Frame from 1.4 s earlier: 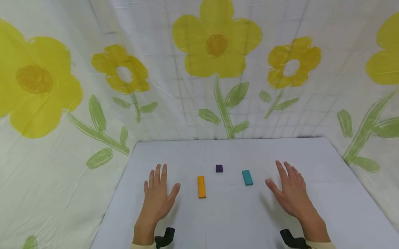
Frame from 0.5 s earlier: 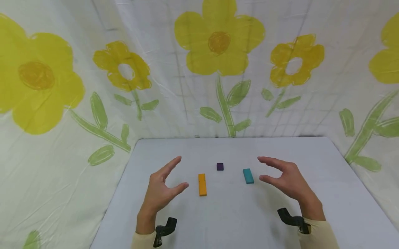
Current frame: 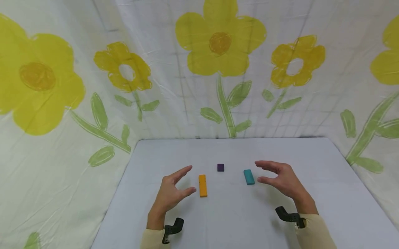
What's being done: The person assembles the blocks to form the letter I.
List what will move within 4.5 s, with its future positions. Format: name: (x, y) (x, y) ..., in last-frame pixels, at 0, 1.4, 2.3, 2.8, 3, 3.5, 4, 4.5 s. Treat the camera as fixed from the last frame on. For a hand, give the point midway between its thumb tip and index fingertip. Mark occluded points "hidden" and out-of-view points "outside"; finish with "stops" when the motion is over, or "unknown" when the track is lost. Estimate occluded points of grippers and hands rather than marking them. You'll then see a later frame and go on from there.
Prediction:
long orange block: (203, 186) (203, 186) (204, 185) (204, 186) (205, 187) (206, 185) (211, 182) (219, 183)
teal rectangular block: (249, 177) (249, 177) (249, 177) (248, 177) (249, 177) (248, 177) (245, 182) (241, 189)
left hand: (192, 178) (199, 184) (201, 186) (201, 186) (202, 186) (203, 186) (209, 183) (216, 183)
right hand: (254, 172) (249, 176) (248, 176) (248, 176) (247, 176) (247, 177) (244, 181) (239, 188)

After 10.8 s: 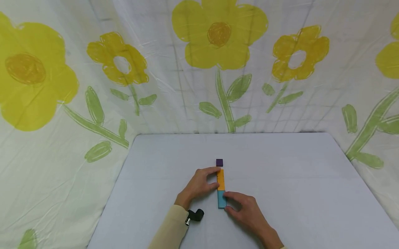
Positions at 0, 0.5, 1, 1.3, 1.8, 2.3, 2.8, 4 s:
left hand: (218, 177) (218, 177) (217, 177) (217, 176) (216, 181) (219, 190) stops
right hand: (222, 202) (222, 202) (222, 202) (226, 197) (230, 177) (227, 164) (221, 162) (218, 162)

